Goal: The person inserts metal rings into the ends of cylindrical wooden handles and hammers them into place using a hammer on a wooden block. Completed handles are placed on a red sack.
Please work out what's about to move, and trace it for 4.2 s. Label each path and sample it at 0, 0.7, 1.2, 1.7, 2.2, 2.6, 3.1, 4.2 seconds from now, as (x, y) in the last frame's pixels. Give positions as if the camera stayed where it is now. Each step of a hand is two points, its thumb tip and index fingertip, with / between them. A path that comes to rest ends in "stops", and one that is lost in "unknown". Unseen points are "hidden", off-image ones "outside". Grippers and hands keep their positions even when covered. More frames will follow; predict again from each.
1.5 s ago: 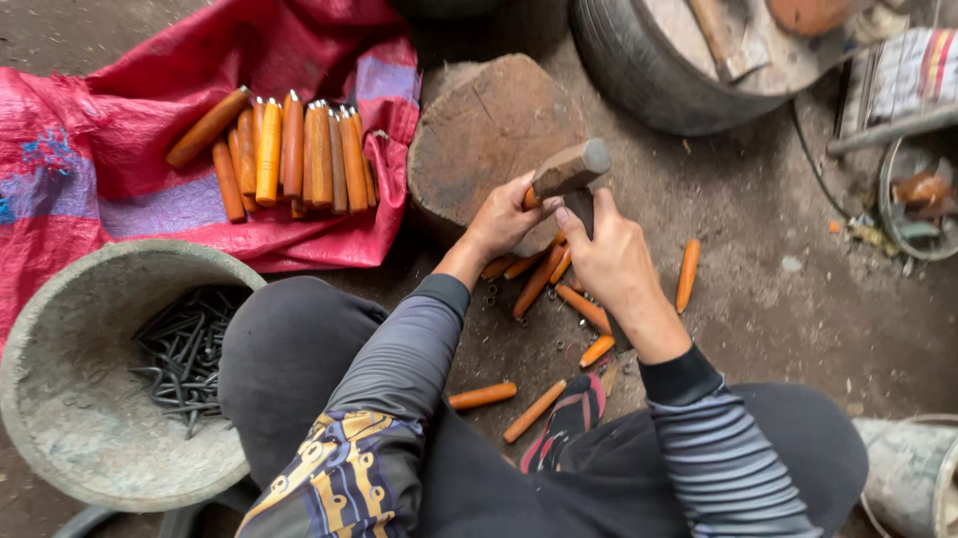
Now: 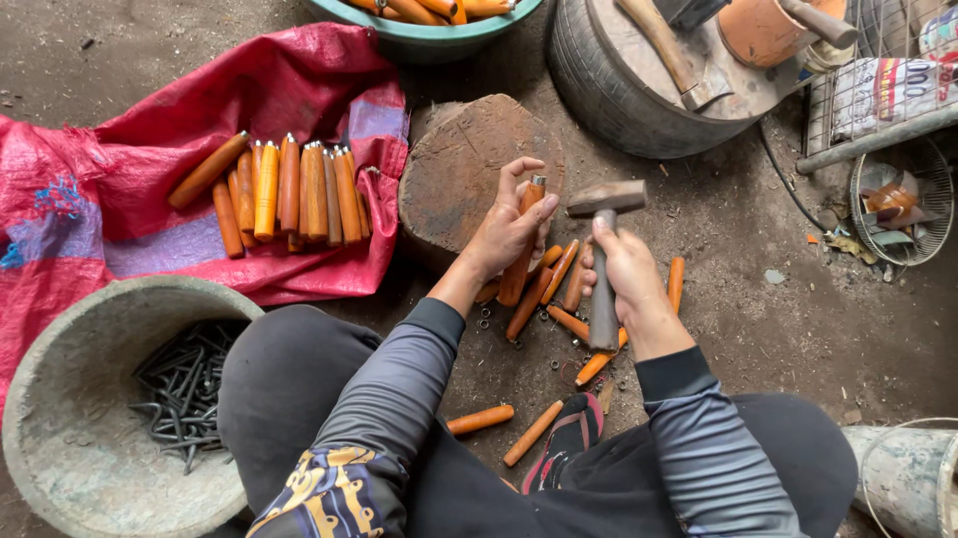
hammer with dark handle: (603, 254) (511, 206) stops
wooden handle with metal ring: (519, 244) (433, 160) (241, 155) (343, 181) stops
slim orange wooden handle: (533, 433) (533, 433) (533, 433) (554, 417) (630, 297) (668, 318) stops
orange wooden handle: (479, 420) (479, 420) (479, 420) (479, 420) (479, 420) (511, 344) (535, 232) (577, 275)
left hand: (553, 203)/(540, 172) (443, 108)/(432, 109) (285, 150)/(248, 136) (486, 153)/(473, 132) (580, 276)/(576, 249) (569, 273)/(553, 261) (563, 238)/(544, 226) (641, 286)/(629, 268)
right hand: (597, 223)/(589, 240) (500, 270)/(511, 258) (579, 351)/(584, 357) (543, 397)/(558, 385) (550, 342)/(564, 325) (538, 364)/(543, 356) (526, 315)/(526, 303) (692, 289)/(687, 272)

